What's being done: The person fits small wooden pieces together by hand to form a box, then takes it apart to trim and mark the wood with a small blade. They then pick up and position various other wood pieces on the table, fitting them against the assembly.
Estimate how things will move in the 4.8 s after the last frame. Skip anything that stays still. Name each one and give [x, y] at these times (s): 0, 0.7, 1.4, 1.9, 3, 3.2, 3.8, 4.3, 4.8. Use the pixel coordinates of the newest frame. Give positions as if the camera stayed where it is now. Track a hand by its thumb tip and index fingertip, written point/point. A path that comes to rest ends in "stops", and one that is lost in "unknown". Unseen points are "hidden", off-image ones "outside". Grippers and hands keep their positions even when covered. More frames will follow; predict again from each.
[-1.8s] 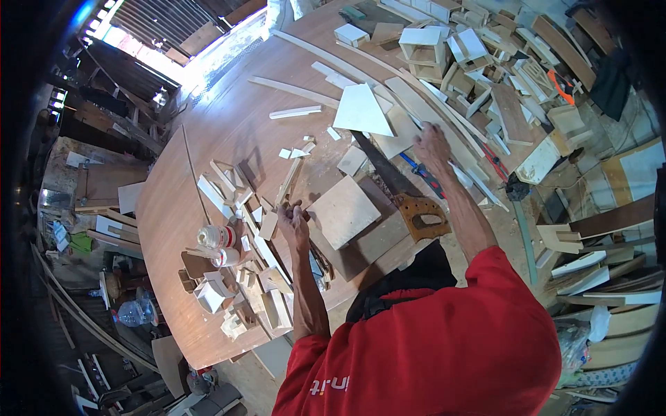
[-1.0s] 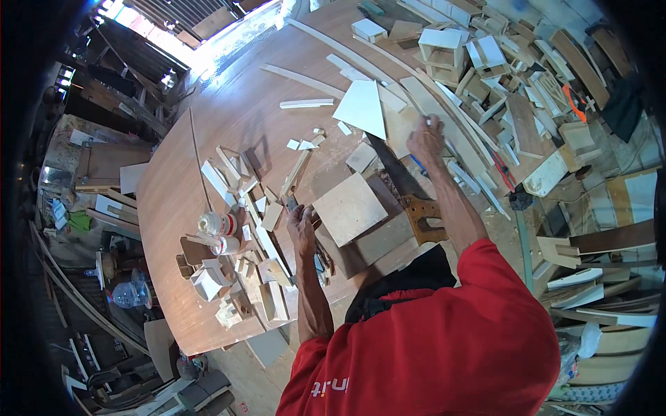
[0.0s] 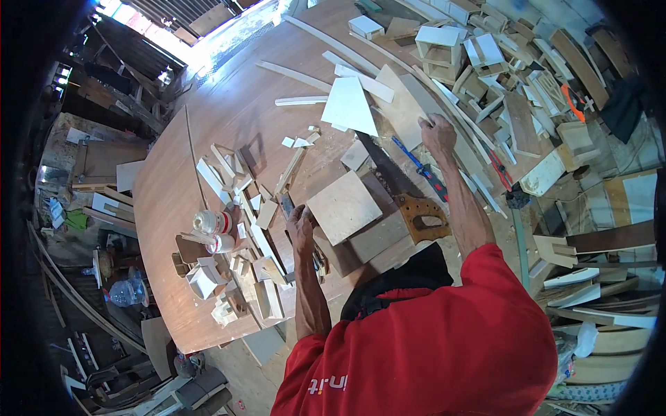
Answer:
large rectangular plywood panel: [405, 106] [376, 98] [294, 161] [298, 165] [303, 160] [300, 160] [299, 161] [294, 144] [346, 143]
left hand: [306, 206]/[307, 204] [292, 187]/[282, 180] [312, 193]/[312, 184] [313, 193]/[314, 187] [314, 198]/[315, 189] [312, 198]/[314, 190] [314, 200]/[314, 192] [312, 193]/[312, 182] [350, 156]/[349, 146]
right hand: [420, 120]/[427, 119] [400, 137]/[399, 127] [347, 174]/[345, 162] [353, 175]/[350, 160] [358, 173]/[352, 162] [357, 175]/[350, 163] [356, 175]/[350, 163] [353, 170]/[353, 160] [378, 176]/[376, 166]

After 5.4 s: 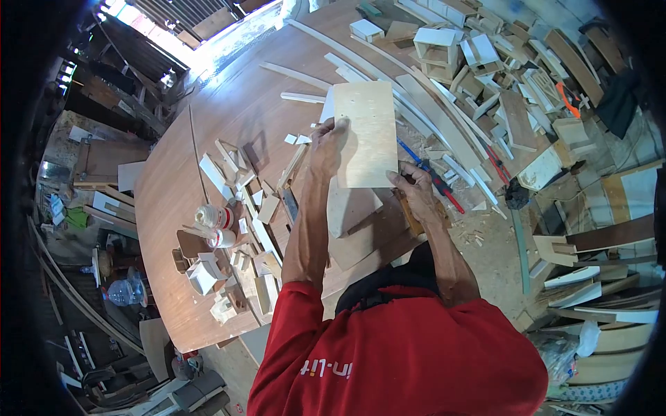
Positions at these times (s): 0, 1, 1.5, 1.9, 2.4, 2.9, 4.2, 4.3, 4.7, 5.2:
large rectangular plywood panel: [365, 134] [402, 143] [404, 147] [395, 157] [377, 166] [367, 167] [345, 198] [338, 200] [336, 219] [343, 219]
partly assembled wooden box: [354, 207] [350, 200] [335, 191] [278, 144] [271, 127] stops
left hand: [345, 120]/[351, 125] [366, 225]/[342, 171] [345, 218]/[326, 159] [289, 162]/[267, 120] [282, 140]/[261, 108] [283, 138]/[264, 104] [343, 201]/[351, 201] [338, 207]/[345, 202] [338, 229]/[338, 222] [344, 232]/[354, 237]
right hand: [390, 172]/[387, 167] [414, 159]/[415, 154] [417, 162]/[418, 158] [410, 176]/[412, 168] [396, 186]/[399, 181] [389, 190]/[390, 186] [383, 200]/[387, 189] [382, 202]/[382, 185] [360, 238]/[361, 210] [372, 239]/[365, 208]

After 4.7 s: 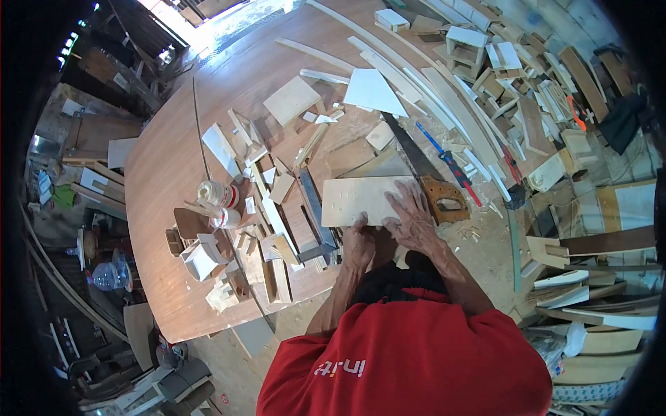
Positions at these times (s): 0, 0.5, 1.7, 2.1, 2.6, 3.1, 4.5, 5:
large rectangular plywood panel: [369, 201] [372, 201] [393, 194] stops
small brown wooden board: [349, 157] [349, 157] [378, 165] [388, 160] [387, 156] [394, 157] [371, 187] [386, 192]
left hand: [362, 213]/[362, 205] [366, 216]/[375, 222] [385, 156]/[377, 154] [389, 148]/[383, 158] [378, 139]/[389, 148] [383, 141]/[392, 151] [369, 182]/[365, 189] [380, 184]/[381, 190]
right hand: [386, 223]/[389, 195] [395, 225]/[391, 192] [390, 147]/[393, 122] [404, 140]/[400, 146] [401, 155]/[394, 144] [405, 149]/[401, 154] [419, 192]/[421, 186] [397, 177]/[390, 185]

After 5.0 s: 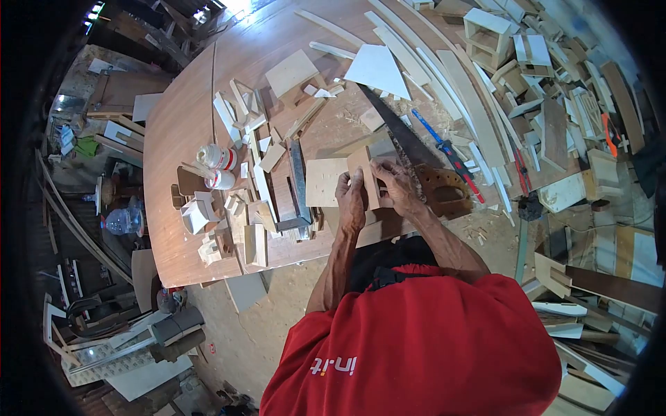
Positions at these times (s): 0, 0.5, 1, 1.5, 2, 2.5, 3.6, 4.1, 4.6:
small brown wooden board: [363, 177] [368, 168] [386, 162] [403, 171] [402, 169] [402, 174] [375, 195] [344, 219] [330, 235]
left hand: [357, 168]/[359, 173] [365, 162]/[362, 166] [378, 155]/[380, 148] [395, 157]/[401, 151] [396, 161]/[405, 158] [395, 164]/[404, 159] [373, 194]/[368, 185] [336, 225]/[335, 211] [319, 241]/[321, 227]
right hand: [374, 163]/[368, 170] [380, 170]/[375, 165] [402, 162]/[401, 144] [425, 146]/[415, 139] [405, 171]/[416, 137] [417, 155]/[414, 144] [412, 175]/[414, 173] [388, 198]/[390, 189] [369, 206]/[370, 167]

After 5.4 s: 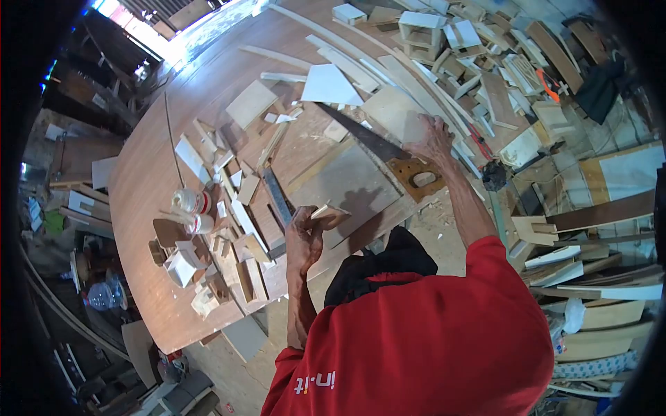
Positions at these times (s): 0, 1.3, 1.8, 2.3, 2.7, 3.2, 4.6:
large rectangular plywood panel: [401, 116] [415, 119] stops
small brown wooden board: [330, 216] [356, 202] [357, 207] [360, 206] [358, 204] [359, 205] [351, 199]
red-handled pliers: [480, 142] hidden [372, 209] [373, 210] [371, 210] [380, 208] [371, 203]
left hand: [322, 223]/[322, 213] [354, 202]/[353, 195] [355, 203]/[354, 200] [355, 199]/[354, 198] [354, 202]/[354, 199] [352, 202]/[352, 197] [346, 197]/[355, 191]
right hand: [405, 148]/[419, 114] [463, 175]/[464, 165] [379, 228]/[384, 222] [380, 223]/[385, 217] [375, 227]/[380, 222] [380, 219]/[384, 213] [375, 211]/[379, 205]

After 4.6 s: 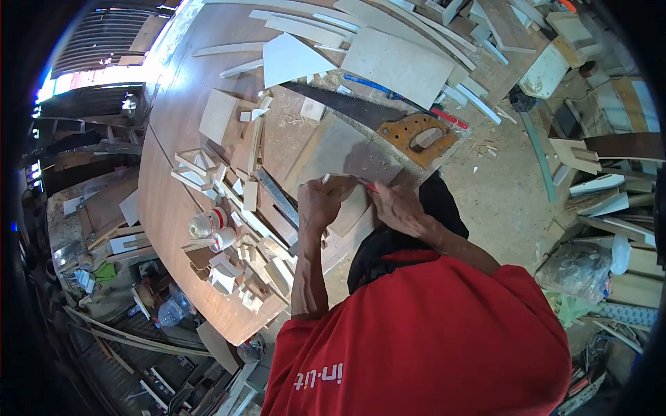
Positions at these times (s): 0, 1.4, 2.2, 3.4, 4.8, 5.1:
small brown wooden board: [343, 189] [353, 201] [358, 191] stops
left hand: [338, 189]/[346, 178] [341, 195]/[316, 171] [354, 197]/[350, 196] [354, 194]/[352, 193] [348, 191]/[347, 191] [353, 195]/[351, 194]

